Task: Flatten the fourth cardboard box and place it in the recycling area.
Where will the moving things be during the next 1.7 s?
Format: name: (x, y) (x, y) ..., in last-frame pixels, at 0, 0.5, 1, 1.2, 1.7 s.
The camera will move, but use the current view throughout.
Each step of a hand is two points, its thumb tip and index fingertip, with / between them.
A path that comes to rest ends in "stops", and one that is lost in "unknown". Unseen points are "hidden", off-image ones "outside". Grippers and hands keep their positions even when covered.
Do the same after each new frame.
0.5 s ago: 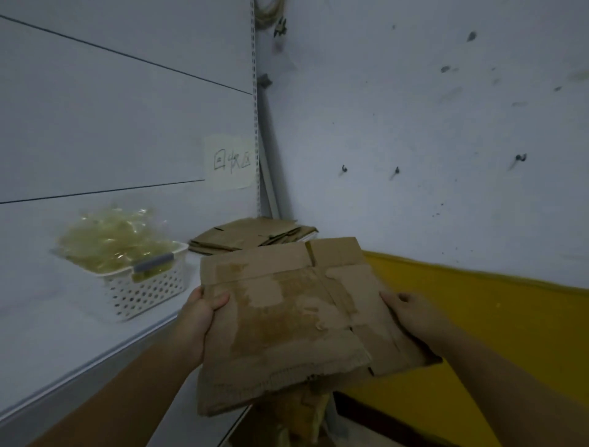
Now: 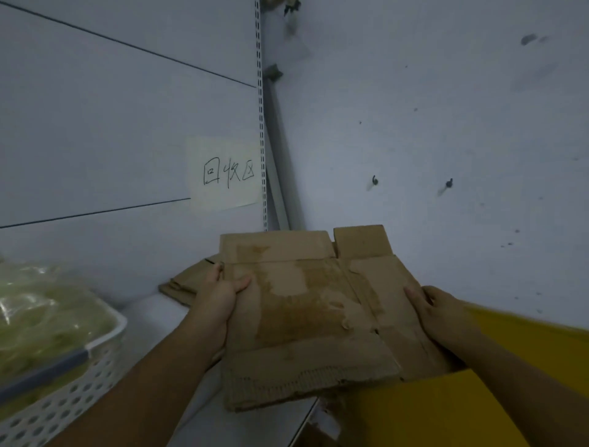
flattened brown cardboard box: (322, 315) (277, 258) (255, 272) stops
left hand: (252, 274)/(241, 259) (226, 244)/(219, 246) (230, 267)/(190, 270) (225, 270)/(189, 270) (227, 267)/(198, 268)
right hand: (406, 284)/(406, 300) (321, 222)/(315, 217) (290, 247)/(282, 248) (289, 246)/(282, 251) (292, 218)/(283, 210)

